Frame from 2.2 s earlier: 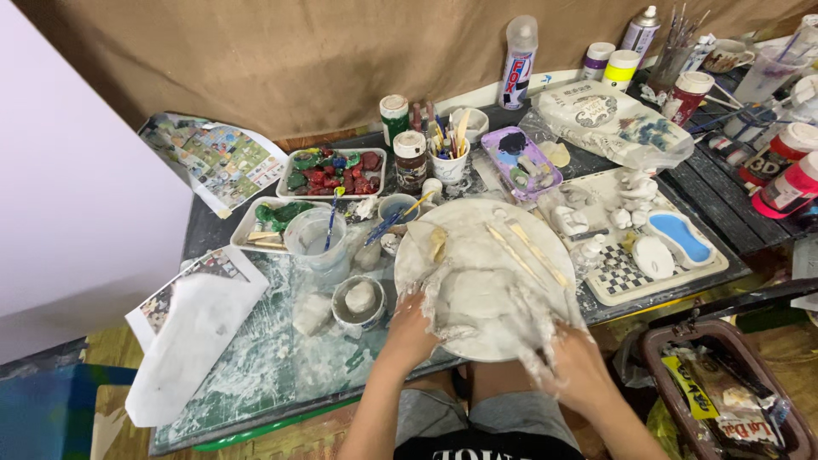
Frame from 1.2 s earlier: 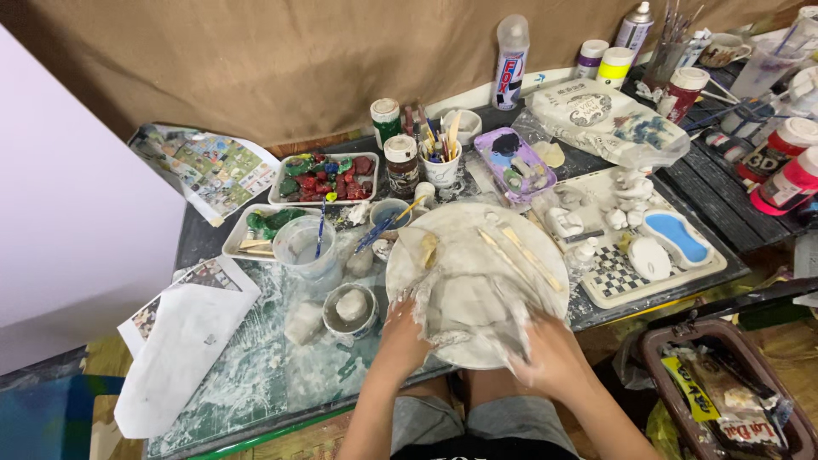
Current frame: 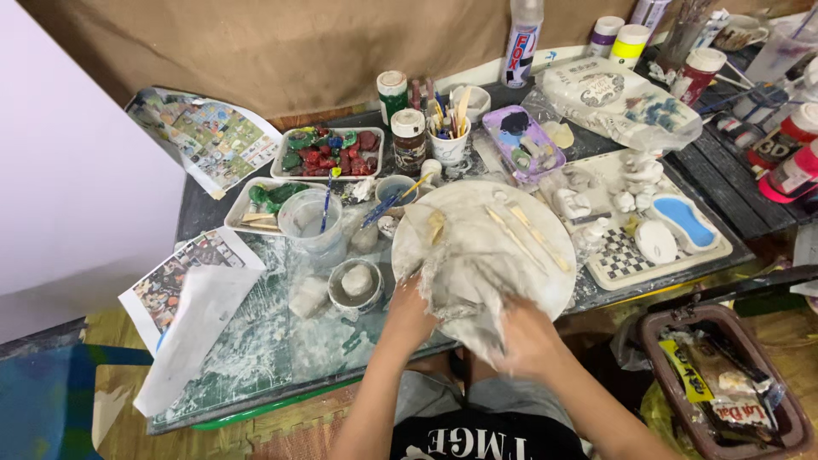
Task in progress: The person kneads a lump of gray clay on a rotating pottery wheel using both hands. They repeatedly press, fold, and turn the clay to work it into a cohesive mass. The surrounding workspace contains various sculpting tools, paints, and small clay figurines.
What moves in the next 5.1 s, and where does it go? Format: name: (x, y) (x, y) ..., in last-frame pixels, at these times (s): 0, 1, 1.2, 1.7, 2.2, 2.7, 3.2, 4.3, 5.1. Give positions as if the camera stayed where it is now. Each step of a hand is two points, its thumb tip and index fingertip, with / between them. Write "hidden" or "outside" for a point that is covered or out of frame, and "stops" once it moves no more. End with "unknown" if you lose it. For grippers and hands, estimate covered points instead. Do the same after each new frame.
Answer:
gray clay lump: (473, 281) (456, 274) (463, 277) (469, 285) (475, 282) stops
left hand: (442, 311)/(437, 264) (448, 308)/(444, 278) (448, 309)/(444, 274) (462, 311)/(439, 259) (451, 310)/(440, 265) (454, 306)/(443, 262) (462, 310)/(443, 258) (448, 313)/(446, 283) (430, 309)/(433, 270)
right hand: (471, 322)/(493, 261) (457, 306)/(467, 265) (451, 304)/(453, 257) (462, 328)/(473, 254) (483, 336)/(490, 269) (483, 335)/(492, 269) (474, 342)/(480, 265) (495, 317)/(504, 267) (505, 315)/(505, 251)

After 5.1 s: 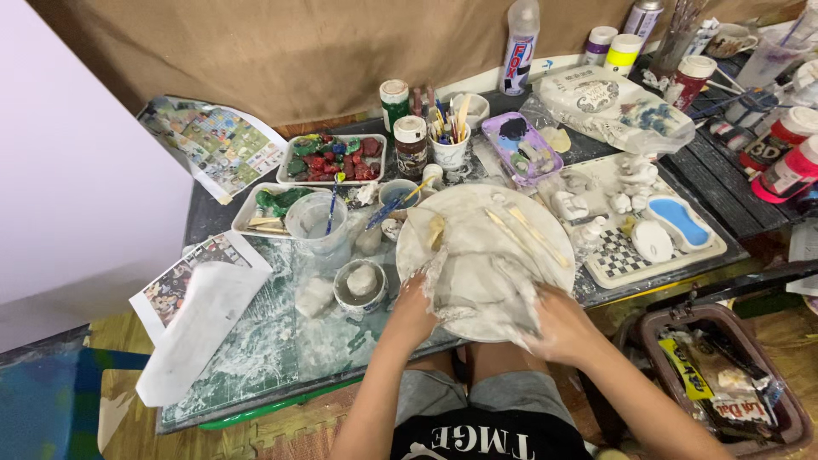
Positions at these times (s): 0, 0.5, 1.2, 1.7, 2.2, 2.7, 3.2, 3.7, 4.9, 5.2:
gray clay lump: (478, 281) (480, 278) (484, 277) (484, 276) (480, 275) (474, 277) (473, 272) (471, 273) (481, 265) (481, 257)
slim wooden sculpting tool: (514, 238) (514, 238) (510, 230) (514, 254) (498, 282) (485, 260) (479, 272) (488, 262) (516, 269) (508, 246)
left hand: (434, 311)/(436, 274) (432, 312)/(435, 272) (435, 310)/(436, 268) (438, 289)/(424, 258) (448, 302)/(430, 270) (447, 296)/(432, 269) (453, 294)/(437, 264) (449, 307)/(435, 277) (505, 275)/(501, 256) (497, 282)/(497, 259)
right hand: (508, 316)/(508, 254) (514, 337)/(519, 267) (531, 262)/(548, 242) (550, 270)/(545, 251) (533, 315)/(529, 281) (489, 305)/(487, 260) (508, 279)/(505, 266) (526, 262)/(522, 241) (522, 290)/(515, 280) (526, 304)/(519, 286)

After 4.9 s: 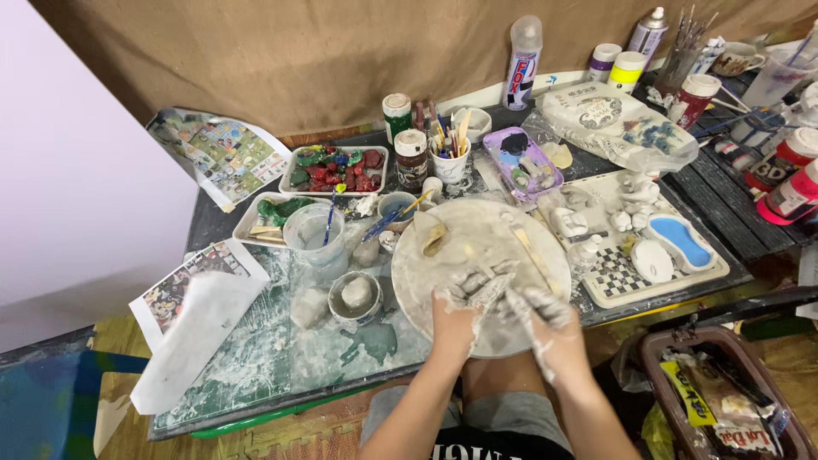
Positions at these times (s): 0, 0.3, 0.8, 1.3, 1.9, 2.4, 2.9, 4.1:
slim wooden sculpting tool: (504, 289) (495, 265) (509, 279) (547, 265) (529, 260) (529, 254) (519, 269) (522, 274)
left hand: (496, 293)/(493, 274) (489, 300)/(490, 276) (479, 287)/(475, 249) (454, 253)/(448, 233) (493, 273)/(494, 237) (491, 252)/(501, 208) (473, 261)/(484, 221) (491, 294)/(494, 259)
right hand: (514, 308)/(508, 298) (519, 323)/(512, 304) (524, 323)/(514, 313) (560, 318)/(552, 304) (557, 282)/(556, 261) (570, 274)/(573, 251) (561, 286)/(581, 256) (546, 289)/(557, 263)

